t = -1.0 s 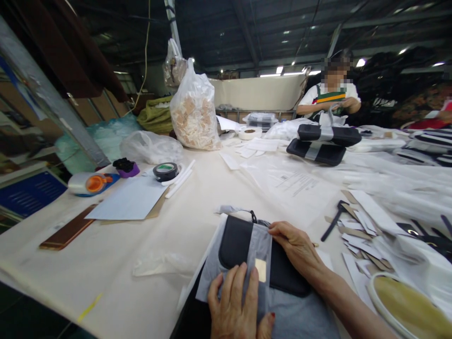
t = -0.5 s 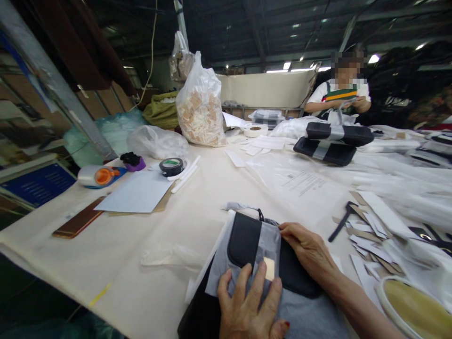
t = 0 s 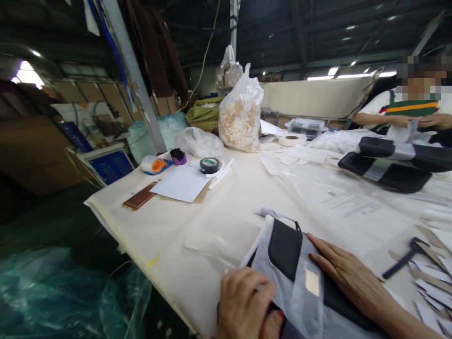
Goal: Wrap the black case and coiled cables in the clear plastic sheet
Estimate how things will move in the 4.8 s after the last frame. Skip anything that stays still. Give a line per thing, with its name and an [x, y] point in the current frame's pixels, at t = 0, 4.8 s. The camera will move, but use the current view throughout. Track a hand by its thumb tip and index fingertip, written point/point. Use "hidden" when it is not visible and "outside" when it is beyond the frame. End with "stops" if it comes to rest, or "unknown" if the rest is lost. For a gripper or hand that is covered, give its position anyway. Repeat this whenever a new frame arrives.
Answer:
black case with gold clasp and translucent wrapping: [302, 287] [304, 298]
right hand: [319, 264]/[302, 249] [415, 327]/[383, 303]

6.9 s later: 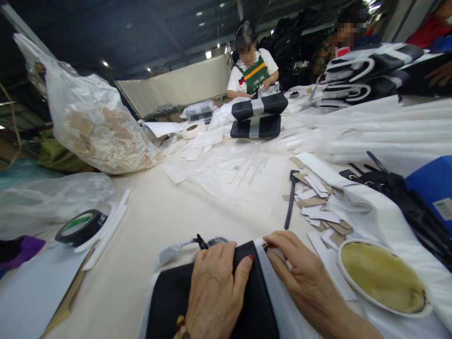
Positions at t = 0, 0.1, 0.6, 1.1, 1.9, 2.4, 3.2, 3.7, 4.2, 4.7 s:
black case with gold clasp and translucent wrapping: [215, 318] [215, 320] [215, 321] [216, 324] [215, 327] [216, 329] [213, 322] [216, 320] [212, 335] outside
left hand: [243, 257]/[239, 249] [243, 256]/[239, 248] [243, 257]/[239, 252] [245, 257]/[241, 252] [246, 259]/[242, 256] [247, 260]/[243, 256] [243, 260]/[239, 251] [248, 265]/[242, 255] [251, 263]/[244, 244] [263, 273]/[266, 245]
right hand: [274, 252]/[263, 243] [273, 251]/[267, 249] [271, 255]/[265, 259] [270, 253]/[263, 246] [271, 259]/[264, 247] [273, 274]/[262, 250] [283, 264]/[286, 286] [266, 264]/[274, 284] [275, 274]/[278, 290] [278, 300]/[266, 304]

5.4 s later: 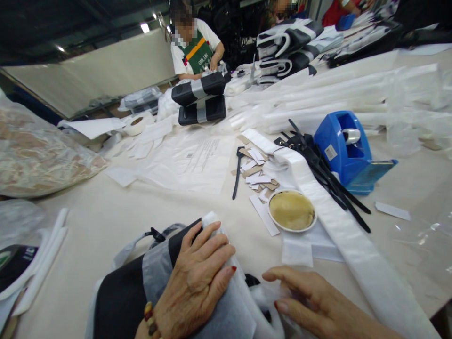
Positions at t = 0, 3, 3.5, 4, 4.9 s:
black case with gold clasp and translucent wrapping: [177, 303] hidden hidden outside outside
left hand: [225, 265]/[237, 252] outside outside outside unknown

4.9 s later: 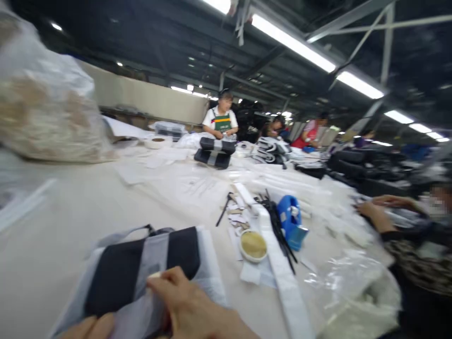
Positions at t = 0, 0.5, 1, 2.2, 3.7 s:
black case with gold clasp and translucent wrapping: [150, 292] [150, 292] [150, 292] [150, 292] [141, 305]
translucent wrapping strip: [134, 316] [132, 309] [131, 303] outside [132, 321]

